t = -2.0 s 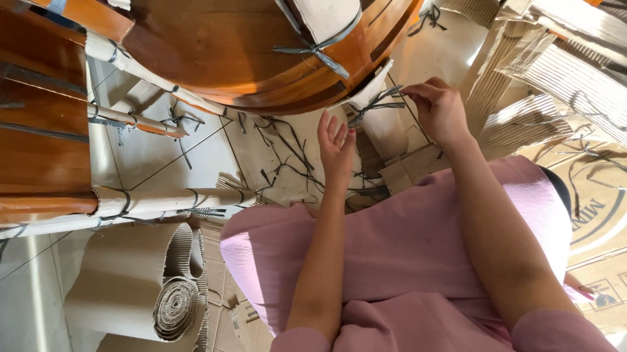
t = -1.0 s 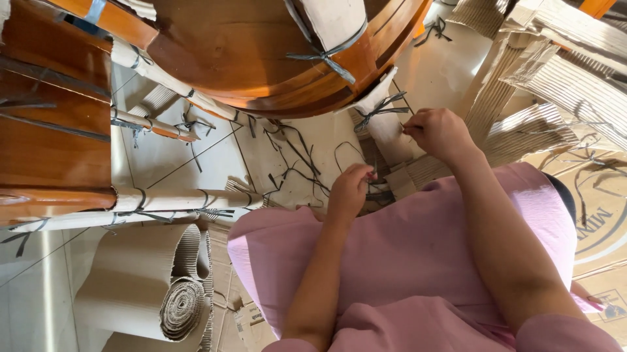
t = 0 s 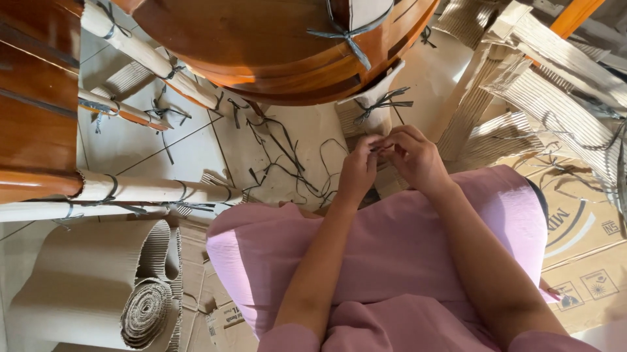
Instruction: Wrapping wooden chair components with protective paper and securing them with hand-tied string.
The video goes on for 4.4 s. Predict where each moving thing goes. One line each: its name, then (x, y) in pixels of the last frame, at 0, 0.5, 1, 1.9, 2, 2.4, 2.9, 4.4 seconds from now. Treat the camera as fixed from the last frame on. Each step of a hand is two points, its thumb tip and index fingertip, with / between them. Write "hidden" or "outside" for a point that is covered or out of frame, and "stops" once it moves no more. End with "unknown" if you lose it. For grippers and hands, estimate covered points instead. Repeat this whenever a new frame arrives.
short dark grey string: (378, 147) (369, 137) (368, 139) (379, 155) (379, 155) (382, 136) (387, 131) (394, 134)
left hand: (373, 151)/(382, 135) (370, 141)/(367, 128) (363, 132)/(350, 110) (377, 155)/(381, 165) (374, 153)/(380, 162) (358, 156)/(370, 158) (380, 152)/(381, 163) (387, 140)/(392, 135)
right hand: (382, 151)/(384, 144) (381, 142)/(376, 144) (374, 149)/(377, 149) (390, 154)/(385, 155) (390, 151)/(387, 154) (401, 125)/(398, 128) (399, 122)/(397, 124) (408, 133)/(404, 133)

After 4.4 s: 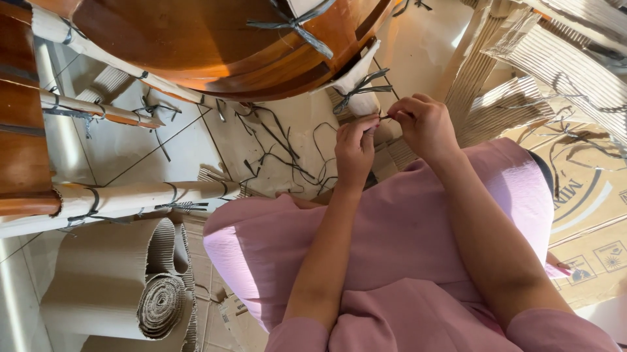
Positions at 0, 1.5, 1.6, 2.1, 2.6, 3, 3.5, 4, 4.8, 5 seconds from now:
short dark grey string: (382, 117) (377, 122) stops
left hand: (374, 125)/(378, 119) (373, 130)/(369, 127) (372, 127)/(367, 123) (372, 132)/(359, 120) (369, 130)/(357, 127) (366, 130)/(358, 129) (366, 128)/(356, 131) (371, 128)/(366, 125) stops
right hand: (397, 114)/(393, 116) (382, 122)/(378, 124) (383, 122)/(379, 124) (381, 126)/(379, 127) (379, 130)/(378, 126) (378, 130)/(378, 128) (372, 127)/(379, 126) (379, 124)/(376, 122) (382, 125)/(383, 126) (382, 125)/(383, 126)

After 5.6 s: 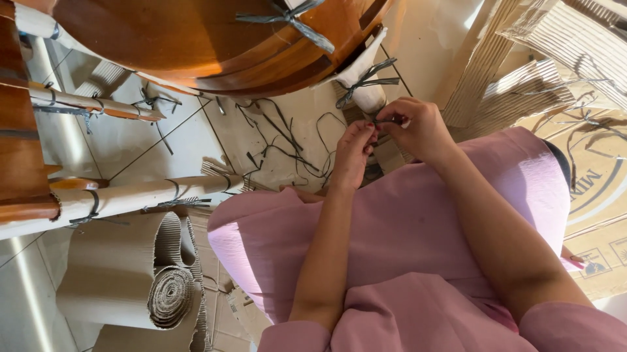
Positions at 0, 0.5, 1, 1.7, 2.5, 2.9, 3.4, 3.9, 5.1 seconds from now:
long dark grey string: hidden hidden hidden hidden (349, 153) (347, 156) (343, 159) (359, 161) (377, 137)
left hand: (372, 127)/(374, 130) (374, 123)/(377, 127) (371, 122)/(370, 125) (350, 138)/(340, 125) (321, 171)/(323, 162) (325, 173)/(328, 164) (343, 166)/(344, 149) (362, 168)/(370, 170) (321, 137)/(333, 137)
right hand: (383, 127)/(381, 120) (383, 124)/(380, 121) (386, 123)/(383, 119) (402, 147)/(403, 137) (359, 157)/(355, 150) (355, 155)/(352, 153) (337, 145)/(339, 140) (367, 119)/(374, 120) (428, 132)/(425, 131)

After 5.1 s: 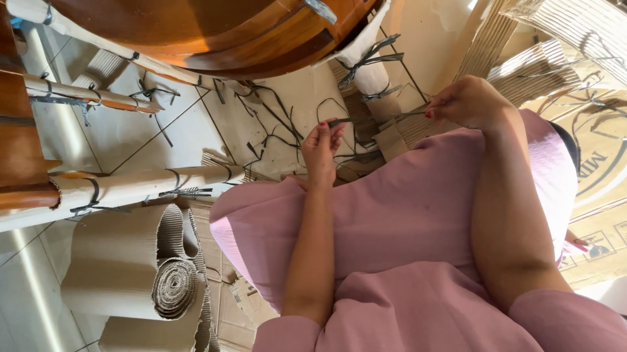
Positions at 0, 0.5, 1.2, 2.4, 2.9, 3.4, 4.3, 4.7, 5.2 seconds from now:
long dark grey string: (380, 119) (344, 128) (355, 126) (345, 134) (372, 111) (339, 135) (360, 125) (355, 133) (340, 145)
left hand: (323, 121)/(335, 121) (356, 133)/(357, 132) (332, 145)/(334, 139) (343, 136)/(339, 130) (334, 136)/(335, 131) (332, 136)/(333, 128) (318, 129)/(321, 128) (347, 140)/(339, 124) (327, 125)/(335, 115)
right hand: (432, 113)/(429, 112) (361, 139)/(364, 137) (339, 144)/(341, 146) (346, 123)/(344, 127) (339, 135)/(334, 132) (341, 133)/(340, 137) (351, 127)/(347, 126) (351, 158)/(357, 165) (340, 180)/(339, 182)

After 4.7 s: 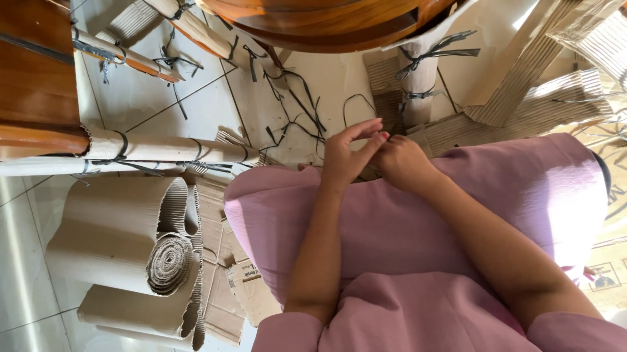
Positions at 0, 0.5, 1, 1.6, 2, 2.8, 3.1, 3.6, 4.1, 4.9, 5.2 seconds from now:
long dark grey string: (391, 132) (377, 141) (378, 131) (381, 127) (382, 133) (393, 131) (393, 131) (389, 133) (391, 135) (390, 139) (378, 134)
left hand: (386, 137)/(380, 120) (372, 118)/(382, 109) (374, 124)/(374, 116) (376, 128)/(379, 120) (376, 132)/(379, 123) (387, 128)/(385, 109) (392, 130)/(384, 114) (386, 125)/(381, 121) (386, 123)/(385, 118) (381, 125)/(384, 121) (346, 115)/(356, 114)
right hand: (378, 157)/(383, 165) (367, 177)/(365, 179) (377, 134)/(386, 129) (388, 125)/(382, 120) (388, 125)/(383, 121) (388, 120)/(388, 118) (392, 120)/(392, 119) (389, 123)/(390, 122) (394, 123)/(396, 122) (391, 121)/(391, 123) (406, 117)/(410, 117)

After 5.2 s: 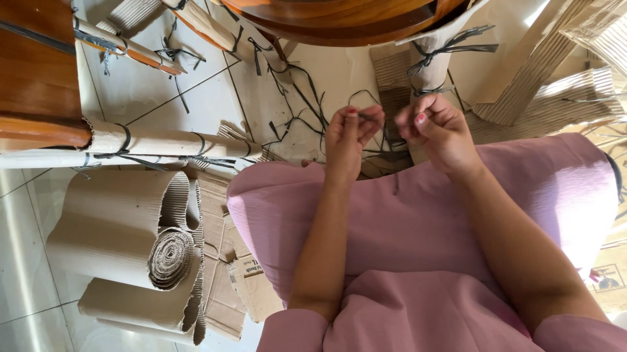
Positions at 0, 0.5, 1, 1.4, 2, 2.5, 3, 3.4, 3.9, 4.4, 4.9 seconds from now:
long dark grey string: (384, 132) (372, 138) (430, 130) (424, 148) (536, 78) (488, 60) (449, 84) (457, 99) (427, 129) (423, 134) (413, 125)
left hand: (352, 111)/(362, 111) (312, 111)/(312, 116) (353, 115)/(354, 125) (380, 122)/(384, 129) (391, 132)/(392, 130) (393, 105)/(380, 81) (394, 110)/(401, 105) (390, 143)/(397, 142) (421, 138)/(424, 142) (419, 131)/(429, 131) (412, 129)/(419, 126)
right hand: (414, 115)/(418, 115) (427, 148)/(420, 148) (512, 77)/(520, 87) (463, 149)/(457, 160) (547, 92)/(547, 90) (495, 66)/(494, 64) (459, 84)/(460, 84) (462, 94)/(460, 103) (435, 137)/(438, 140) (418, 154)/(422, 157) (421, 138)/(425, 124)

